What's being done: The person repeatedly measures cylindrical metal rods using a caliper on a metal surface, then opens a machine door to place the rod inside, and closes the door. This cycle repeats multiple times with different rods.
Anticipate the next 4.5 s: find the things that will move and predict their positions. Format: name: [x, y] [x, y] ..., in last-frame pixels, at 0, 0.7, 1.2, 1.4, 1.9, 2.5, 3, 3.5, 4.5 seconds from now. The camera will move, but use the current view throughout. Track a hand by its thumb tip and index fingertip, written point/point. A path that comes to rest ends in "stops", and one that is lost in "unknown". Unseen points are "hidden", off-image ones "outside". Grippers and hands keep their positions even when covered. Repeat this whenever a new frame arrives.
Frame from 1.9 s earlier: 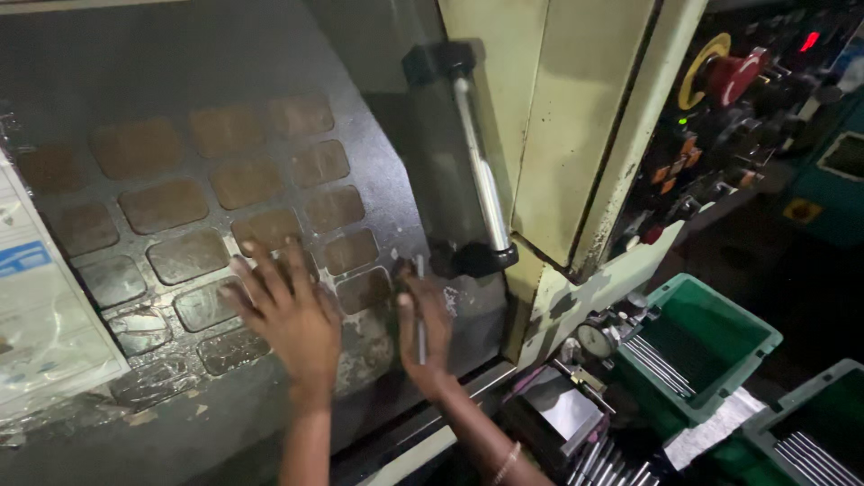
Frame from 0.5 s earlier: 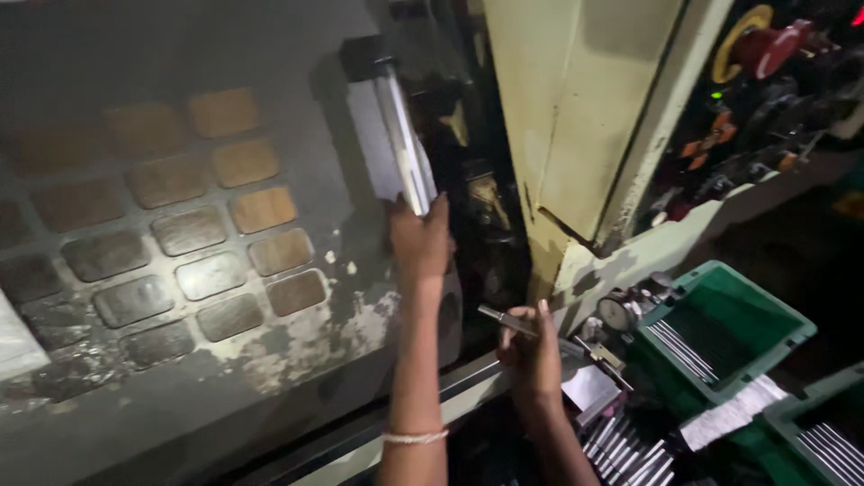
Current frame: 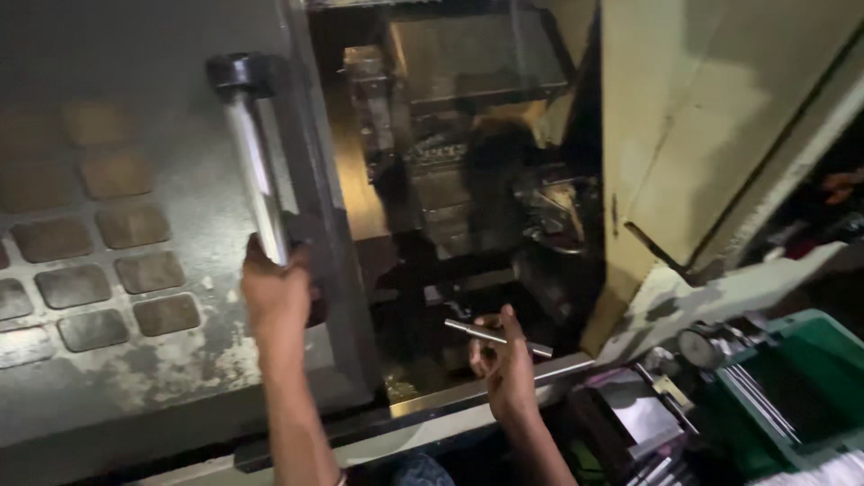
grey sliding machine door with handle: [81, 238] outside outside outside outside outside outside outside outside
steel rod: [497, 337] [337, 283] [340, 234] [344, 235] [316, 230] [301, 232] stops
steel rod: hidden [305, 229] [332, 227] [342, 219] [322, 257] [341, 243] [342, 240] [339, 239] [337, 305]
left hand: [302, 251]/[286, 240] [147, 262]/[128, 272] [147, 258]/[132, 269] [146, 257]/[131, 271] [143, 262]/[125, 278] [139, 266]/[124, 281] [143, 267]/[129, 285] [142, 267]/[133, 291] [153, 289]/[146, 294]
right hand: [510, 309]/[477, 324] [340, 245]/[333, 257] [370, 208]/[357, 217] [373, 191]/[352, 206] [329, 210]/[322, 223] [326, 231]/[330, 229] [325, 230]/[327, 229] [323, 230]/[326, 232] [324, 274]/[326, 274]

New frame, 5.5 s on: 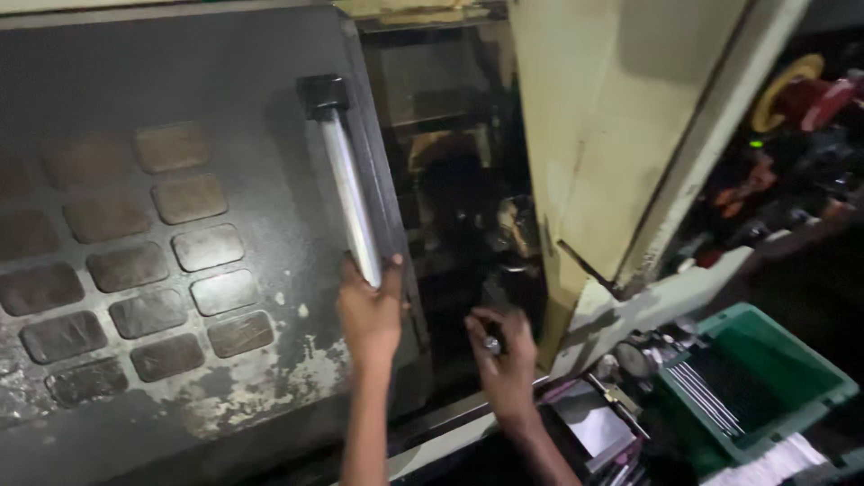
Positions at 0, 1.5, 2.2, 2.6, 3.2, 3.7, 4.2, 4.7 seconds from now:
grey sliding machine door with handle: [142, 265] [296, 272] [299, 268] [301, 267] [299, 267] [298, 265] stops
steel rod: [491, 344] [612, 396] [615, 413] [617, 411] [611, 405] [658, 406] [615, 409] [563, 477]
left hand: [393, 261]/[372, 257] [554, 220]/[519, 202] [556, 221]/[530, 208] [558, 224]/[536, 211] [553, 226]/[529, 212] [562, 247]/[532, 219] [541, 405]/[539, 385] [549, 457]/[535, 435]
right hand: [472, 325]/[481, 313] [585, 421]/[587, 406] [595, 456]/[589, 430] [596, 448]/[597, 417] [601, 437]/[605, 407] [639, 426]/[637, 423] [628, 423]/[638, 422] outside/[571, 473]

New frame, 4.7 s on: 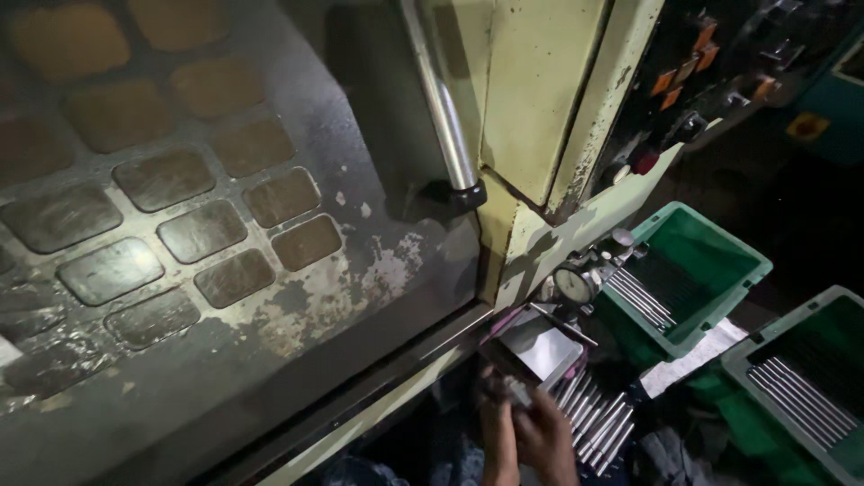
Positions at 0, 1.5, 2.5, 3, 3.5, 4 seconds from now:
steel rod: [520, 396] [458, 411] [459, 420] [505, 383] [500, 373] [476, 370]
flat metal caliper gauge: [497, 386] [453, 420] [461, 430] [419, 417] [411, 386] [456, 398]
left hand: [504, 382]/[490, 363] [429, 415]/[446, 405] [441, 417]/[449, 399] [395, 388]/[412, 386] [386, 391]/[397, 379] [436, 388]/[448, 387]
right hand: [518, 417]/[527, 390] [482, 434]/[479, 408] [491, 428]/[481, 436] [501, 389]/[496, 410] [485, 398]/[475, 398] [493, 385]/[485, 385]

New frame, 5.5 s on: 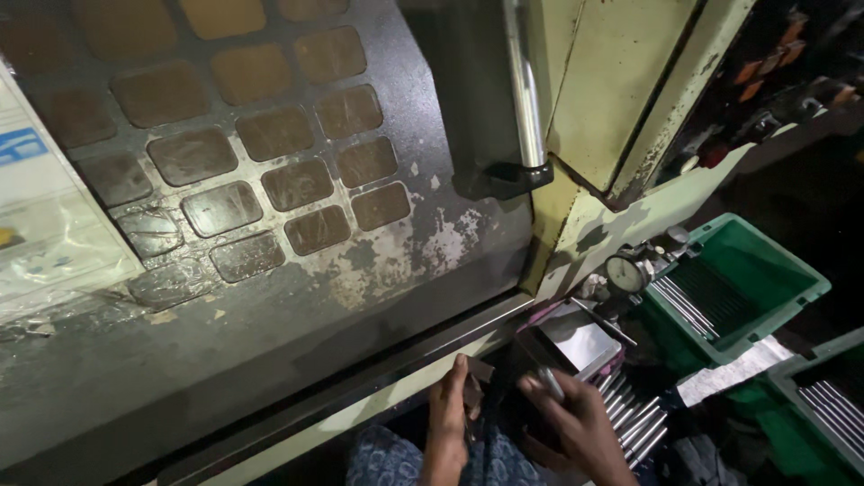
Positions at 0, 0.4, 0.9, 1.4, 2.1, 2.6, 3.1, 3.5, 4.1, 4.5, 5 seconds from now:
steel rod: [552, 385] [503, 366] [483, 396] [617, 317] [600, 338] [598, 332] [599, 325] [589, 316] [589, 315] [573, 374] [612, 395]
left hand: [464, 353]/[478, 367] [444, 363]/[484, 363] [444, 358]/[475, 356] [490, 363]/[494, 356] [508, 374]/[516, 369] [498, 378]/[507, 373] [505, 364]/[518, 365] [524, 371]/[526, 380] [529, 371]/[525, 376] [580, 372]/[568, 356] [637, 381]/[636, 369]
right hand: [529, 389]/[536, 401] [505, 389]/[512, 385] [495, 420]/[502, 389] [632, 337]/[631, 325] [604, 350]/[609, 341] [577, 352]/[579, 341] [579, 353]/[583, 332] [585, 341]/[589, 317] [587, 344]/[589, 319] [577, 409]/[573, 382] [612, 397]/[606, 374]

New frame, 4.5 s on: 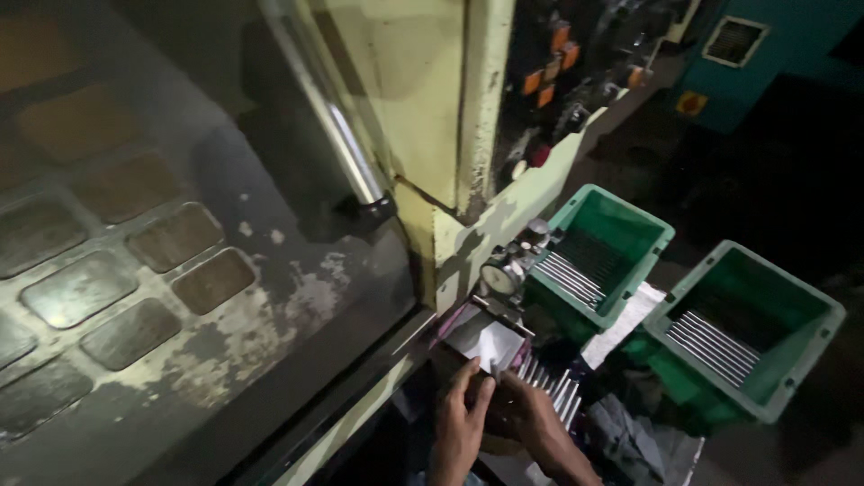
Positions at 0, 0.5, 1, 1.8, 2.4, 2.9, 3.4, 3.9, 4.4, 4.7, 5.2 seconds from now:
steel rod: [493, 370] [529, 380] [529, 395] [499, 378] [493, 390] [560, 261] [569, 272] [573, 273] hidden hidden hidden
steel rod: hidden hidden hidden hidden hidden hidden hidden [519, 392] [526, 400] [509, 395] [356, 341]
left hand: [489, 376]/[478, 361] [536, 373]/[535, 360] [527, 371]/[536, 367] [513, 375]/[510, 355] [498, 388]/[504, 378] [515, 371]/[520, 362] [521, 417]/[509, 399] [517, 409]/[512, 403] [538, 408]/[527, 389] [480, 401]/[463, 375] [222, 319]/[192, 305]
right hand: [498, 409]/[489, 383] [526, 386]/[517, 366] [524, 386]/[511, 381] [517, 369]/[495, 371] [497, 385]/[464, 390] [565, 263]/[568, 259] [559, 267]/[561, 267] [523, 379]/[525, 404] [509, 450]/[515, 397] [527, 387]/[501, 393] [313, 306]/[305, 281]

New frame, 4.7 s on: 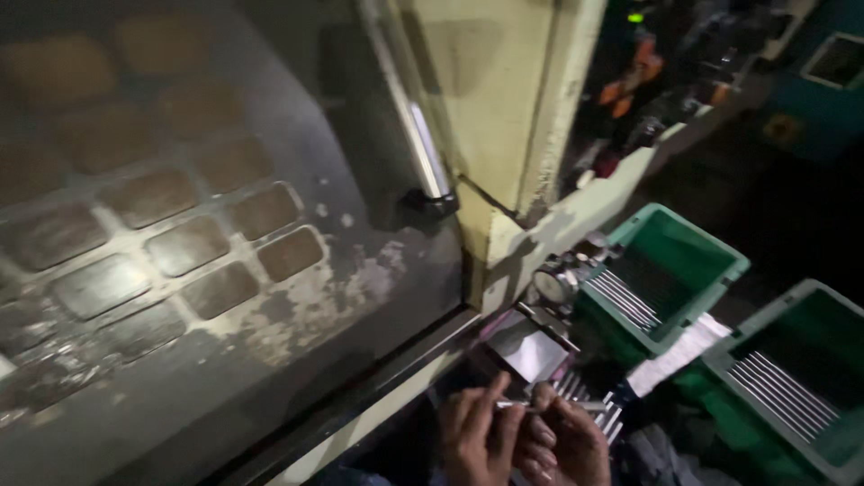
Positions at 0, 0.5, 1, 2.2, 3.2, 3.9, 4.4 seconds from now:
steel rod: [547, 404] [406, 326] [308, 227] stops
left hand: [517, 404]/[503, 376] [292, 289]/[268, 274] [263, 227]/[202, 198] stops
right hand: [567, 400]/[539, 401] [371, 288]/[367, 265] [284, 224]/[276, 184] [292, 226]/[280, 186] stops

